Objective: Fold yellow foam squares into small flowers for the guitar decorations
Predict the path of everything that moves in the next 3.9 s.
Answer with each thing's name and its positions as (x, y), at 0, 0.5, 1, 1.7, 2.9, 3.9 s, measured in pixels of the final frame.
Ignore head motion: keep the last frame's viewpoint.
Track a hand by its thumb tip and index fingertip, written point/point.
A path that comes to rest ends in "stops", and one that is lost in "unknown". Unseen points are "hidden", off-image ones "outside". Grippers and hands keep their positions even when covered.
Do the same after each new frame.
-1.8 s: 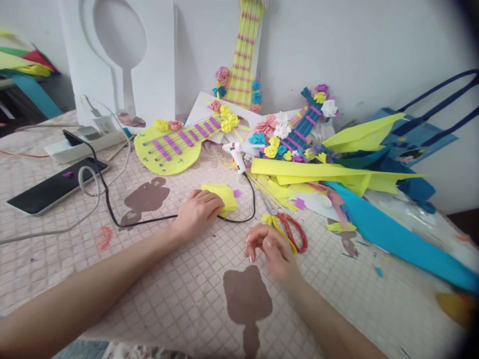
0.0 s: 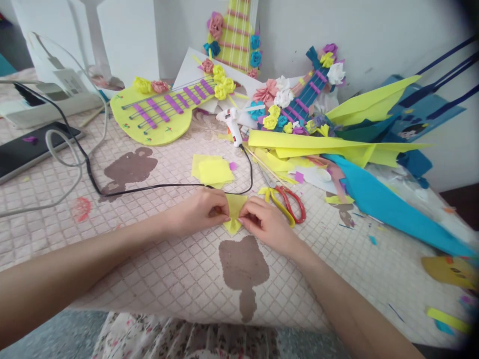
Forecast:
left hand: (228, 217)/(223, 221) (224, 218)/(221, 219) (219, 220)/(220, 223) stops
right hand: (241, 219)/(243, 223) (241, 222)/(243, 225) (237, 225)/(238, 228) (238, 228)/(239, 230) (235, 226)/(236, 228) (235, 225)/(236, 228)

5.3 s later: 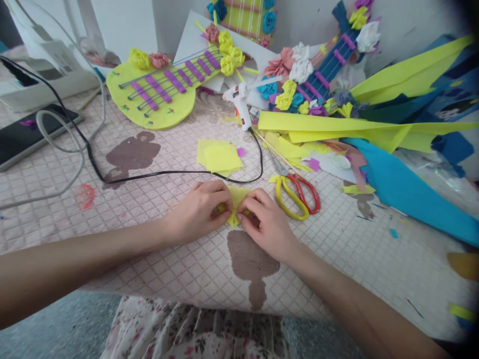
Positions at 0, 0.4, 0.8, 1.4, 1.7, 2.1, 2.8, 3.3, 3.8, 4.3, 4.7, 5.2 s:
left hand: (226, 210)/(227, 213) (226, 217)/(227, 214) (229, 229)/(228, 214) (226, 211)/(228, 211) (225, 208)/(226, 213) (225, 209)/(226, 211) (225, 209)/(228, 209) (227, 211)/(227, 213) stops
right hand: (243, 214)/(240, 216) (242, 216)/(240, 216) (242, 216)/(240, 216) (244, 215)/(241, 214) (245, 214)/(242, 215) (244, 213)/(242, 214) (245, 216)/(244, 216) (245, 214)/(242, 213) (245, 214)/(242, 214) (243, 214)/(241, 216) (240, 220)/(240, 215) (235, 228)/(239, 216)

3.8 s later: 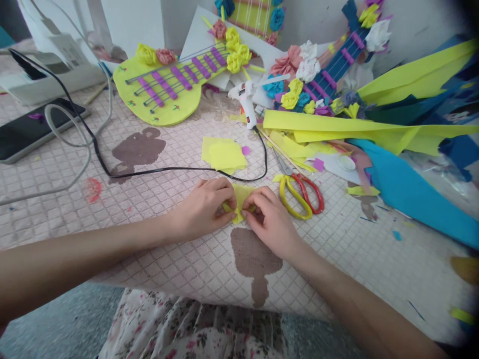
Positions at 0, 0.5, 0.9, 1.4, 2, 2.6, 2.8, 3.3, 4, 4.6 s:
left hand: (231, 212)/(231, 210) (232, 212)/(231, 211) (231, 211)/(231, 210) (230, 212)/(231, 210) (235, 213)/(230, 210) (239, 214)/(231, 209) (238, 215)/(231, 209) (234, 215)/(236, 205) (241, 219)/(249, 172) (241, 201)/(234, 205)
right hand: (248, 212)/(245, 212) (247, 212)/(245, 214) (243, 217)/(243, 213) (239, 225)/(243, 213) (243, 218)/(243, 213) (251, 211)/(246, 207) (258, 207)/(252, 202) (255, 195)/(253, 184) (247, 201)/(249, 191) (252, 198)/(255, 196)

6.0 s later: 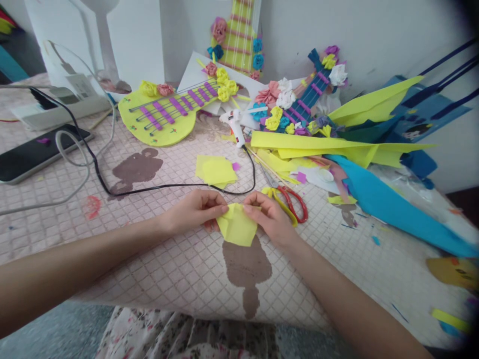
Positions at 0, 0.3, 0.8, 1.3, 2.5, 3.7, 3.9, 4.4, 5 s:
yellow square sheet: (237, 224) (235, 237) (234, 228) (229, 224) (226, 222) (233, 221) stops
left hand: (233, 210)/(226, 217) (233, 222)/(226, 226) (235, 216)/(227, 221) (231, 209)/(224, 214) (222, 210)/(223, 199) (224, 224)/(223, 228) (225, 223)/(223, 227) stops
right hand: (244, 207)/(246, 210) (237, 216)/(238, 216) (238, 208)/(243, 213) (238, 208)/(240, 208) (243, 225)/(237, 230) (244, 227)/(243, 229) (244, 226)/(244, 228) stops

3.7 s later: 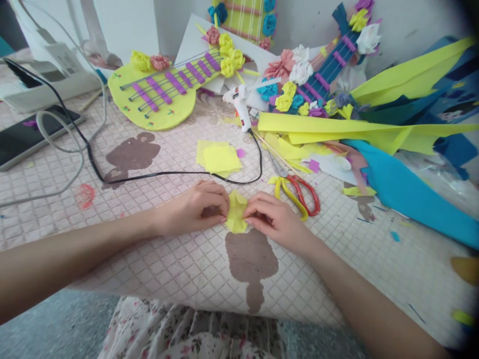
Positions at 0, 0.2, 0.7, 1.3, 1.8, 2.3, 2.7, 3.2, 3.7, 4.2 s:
right hand: (249, 220)/(247, 222) (248, 218)/(248, 220) (249, 215)/(250, 219) (247, 215)/(247, 218) (246, 215)/(247, 218) (247, 215)/(247, 218) (246, 216)/(244, 219) (246, 215)/(244, 218) (244, 222)/(244, 218) (242, 229)/(242, 219)

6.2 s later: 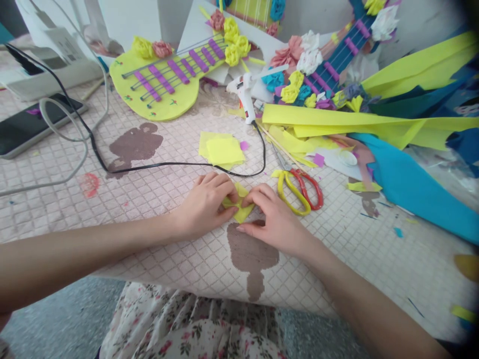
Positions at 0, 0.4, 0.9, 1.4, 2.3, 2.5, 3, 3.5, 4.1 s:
right hand: (240, 222)/(244, 210) (243, 212)/(244, 210) (239, 216)/(245, 210) (239, 216)/(244, 209) (250, 207)/(250, 209) (250, 206)/(249, 210) (251, 206)/(249, 210) (249, 206)/(248, 209) (249, 211)/(248, 206)

